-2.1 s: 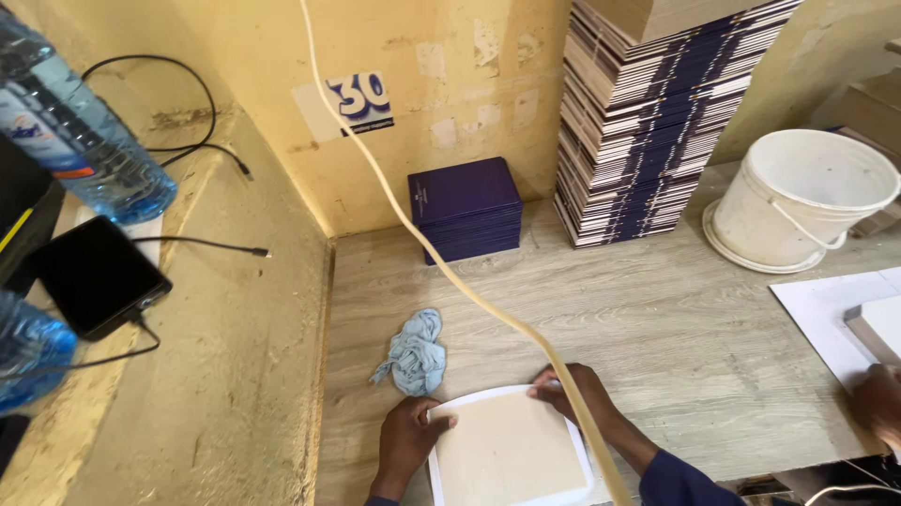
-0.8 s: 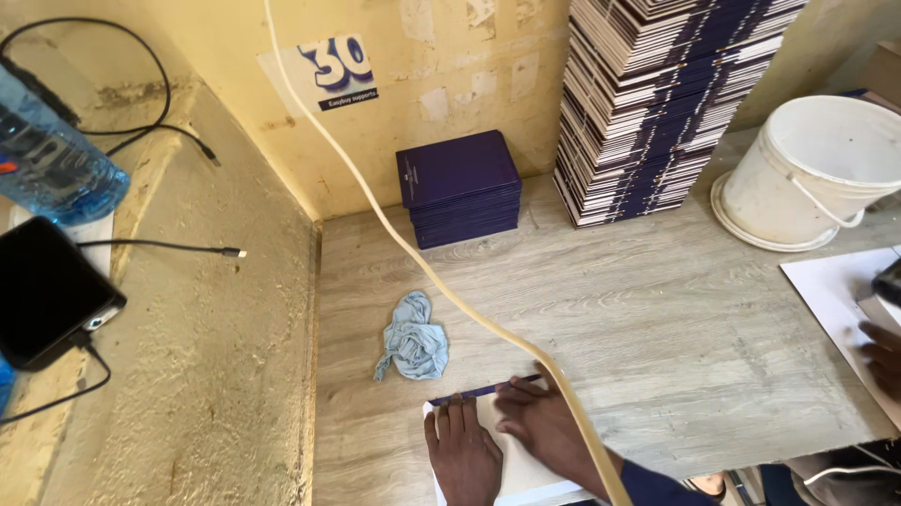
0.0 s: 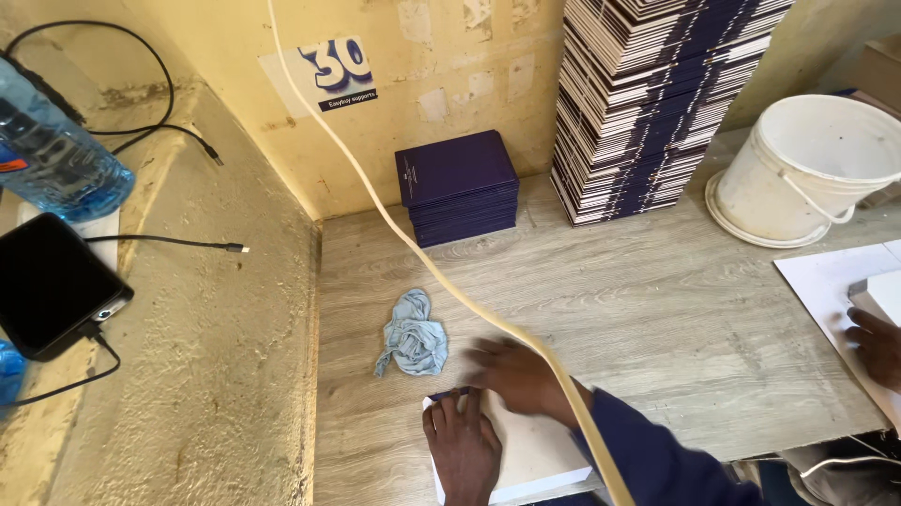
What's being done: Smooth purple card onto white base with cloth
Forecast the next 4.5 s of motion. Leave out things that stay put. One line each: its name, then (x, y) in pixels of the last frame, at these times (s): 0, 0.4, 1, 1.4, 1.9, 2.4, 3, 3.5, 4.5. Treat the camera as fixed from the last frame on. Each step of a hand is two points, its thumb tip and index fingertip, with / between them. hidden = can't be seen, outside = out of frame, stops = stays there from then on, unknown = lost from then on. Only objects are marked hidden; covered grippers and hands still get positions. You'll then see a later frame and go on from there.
light blue cloth: (414, 337) (520, 331) (510, 345) (521, 337) (464, 328) (526, 279) (526, 279) (526, 279) (520, 275)
board with purple cover paper: (512, 444) (512, 435) (513, 439) (515, 440) (498, 445) (480, 445) (502, 437) (493, 422) (505, 420)
right hand: (501, 390)/(469, 388) (543, 378)/(547, 378) (544, 391)/(539, 389) (541, 389)/(542, 386) (468, 372)/(471, 374) (510, 376)/(501, 313) (532, 400)/(546, 400) (467, 428)/(473, 382) (512, 317)/(499, 297)

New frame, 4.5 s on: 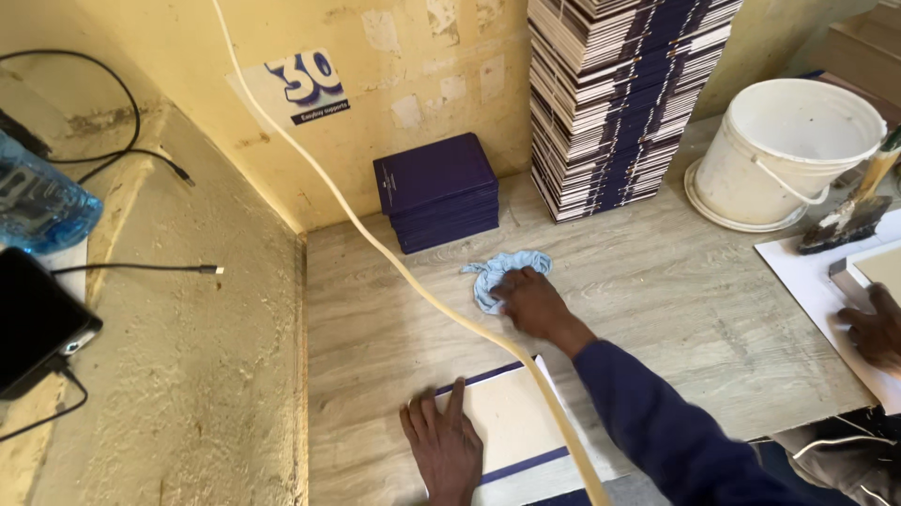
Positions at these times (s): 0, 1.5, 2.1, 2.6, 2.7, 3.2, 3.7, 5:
light blue cloth: (504, 275) (526, 286) (525, 259) stops
board with purple cover paper: (500, 422) (491, 422) (448, 456) (438, 433) (434, 434) (494, 448) (498, 443) (513, 438)
left hand: (458, 425)/(461, 387) (485, 441)/(478, 466) (476, 500)/(458, 484) (461, 471)/(444, 461) (454, 474)/(439, 470) (427, 448)/(431, 422) (435, 447)/(448, 447) (435, 430)/(436, 412)
right hand: (501, 317)/(488, 298) (544, 359)/(528, 316) (530, 419)/(549, 440) (518, 422)/(520, 445) (508, 437)/(531, 456) (514, 397)/(487, 398) (513, 394)/(517, 384) (549, 372)/(542, 381)

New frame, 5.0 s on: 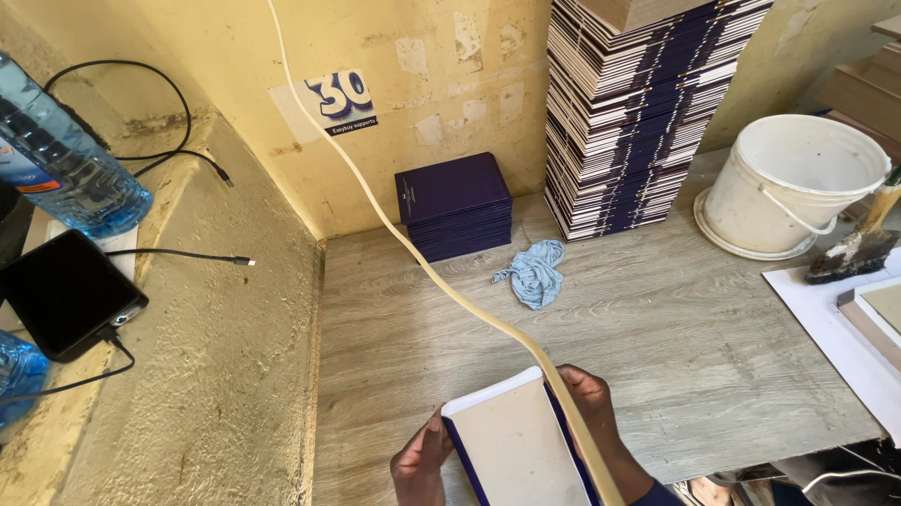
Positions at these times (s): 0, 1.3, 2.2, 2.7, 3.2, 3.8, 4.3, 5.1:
light blue cloth: (535, 274) (535, 274) (429, 358) (412, 320) stops
board with purple cover paper: (515, 447) (494, 424) (500, 456) (505, 456) (533, 473) (510, 456) (490, 458) (504, 457)
left hand: (439, 431)/(441, 415) (484, 411)/(456, 383) (482, 432)/(477, 418) unknown
right hand: (553, 383)/(547, 392) (494, 420)/(500, 398) (453, 407)/(455, 413) (482, 435)/(499, 397) (520, 389)/(499, 410) (527, 393)/(521, 382) (522, 394)/(511, 399) (530, 391)/(547, 406)

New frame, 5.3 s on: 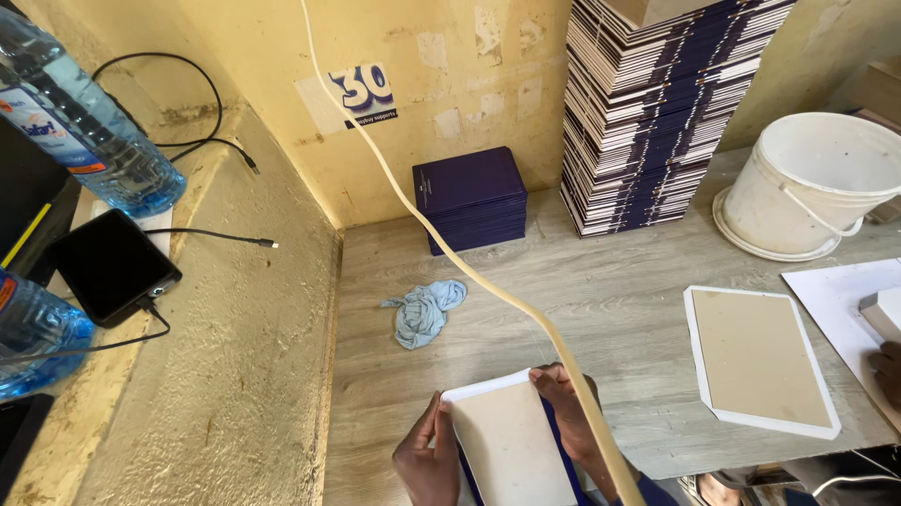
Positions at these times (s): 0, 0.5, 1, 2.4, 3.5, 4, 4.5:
light blue cloth: (425, 312) (425, 312) (425, 312) (469, 351) (425, 339) stops
board with purple cover paper: (507, 444) (518, 447) (508, 440) (486, 437) (477, 438) (474, 450) (470, 412)
left hand: (444, 417)/(438, 404) (453, 425)/(465, 413) (445, 400)/(454, 395) (457, 427)/(459, 407) (442, 446)/(438, 424) unknown
right hand: (534, 381)/(536, 392) (545, 383)/(552, 385) (507, 367)/(534, 383) (493, 394)/(482, 403) (511, 440)/(512, 396) (508, 453)/(506, 409) (539, 386)/(521, 398)

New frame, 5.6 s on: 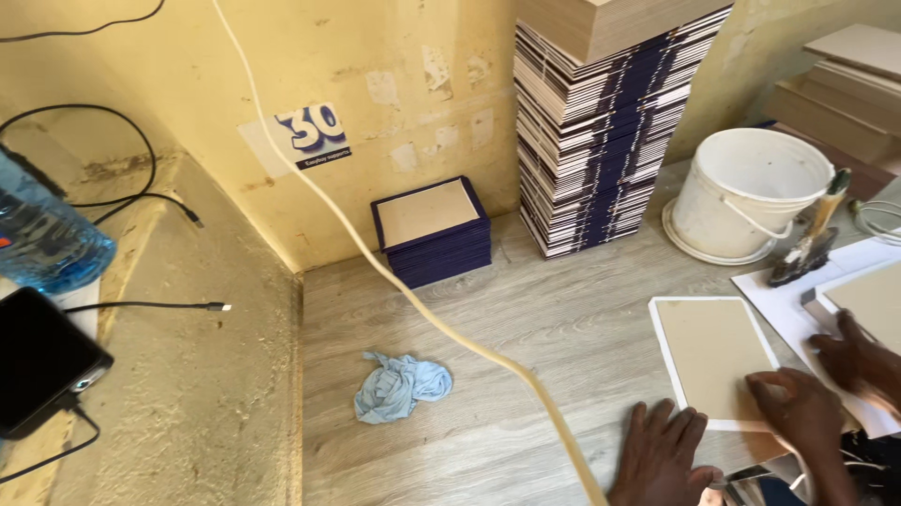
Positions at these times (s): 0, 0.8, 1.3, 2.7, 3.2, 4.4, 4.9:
light blue cloth: (400, 385) (400, 385) (400, 385) (400, 385) (478, 377) (384, 385) (384, 385)
board with purple cover paper: (715, 360) (609, 420) (500, 484) (488, 482) (494, 479) (480, 493) (507, 495)
left hand: (717, 483)/(702, 428) (462, 433)/(498, 435) unknown
right hand: (743, 379)/(753, 381) (680, 425)/(685, 424) (522, 466)/(544, 452) (492, 473)/(512, 437) (506, 420)/(511, 421) (504, 478)/(505, 462) (533, 451)/(566, 433)

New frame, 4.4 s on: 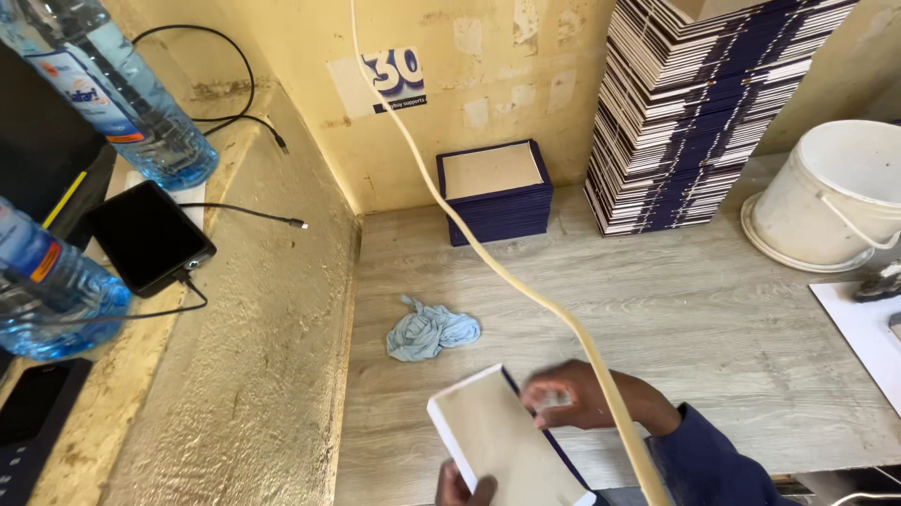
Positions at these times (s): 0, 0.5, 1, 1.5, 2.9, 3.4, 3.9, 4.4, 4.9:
light blue cloth: (429, 330) (429, 330) (429, 330) (429, 330) (450, 347) (406, 343) stops
board with purple cover paper: (507, 443) (532, 447) (516, 420) (505, 430) (515, 435) (526, 468) (517, 449) (499, 442) (513, 445)
left hand: (491, 488)/(478, 477) (472, 457)/(463, 459) (462, 395)/(459, 388) (485, 414)/(478, 391) (496, 416)/(489, 400) unknown
right hand: (533, 433)/(536, 421) (565, 416)/(601, 407) (513, 413)/(529, 376) (506, 432)/(505, 400) (482, 388)/(484, 393) (512, 423)/(522, 428) (518, 393)/(511, 382) (533, 389)/(521, 397) (536, 393)/(536, 404)

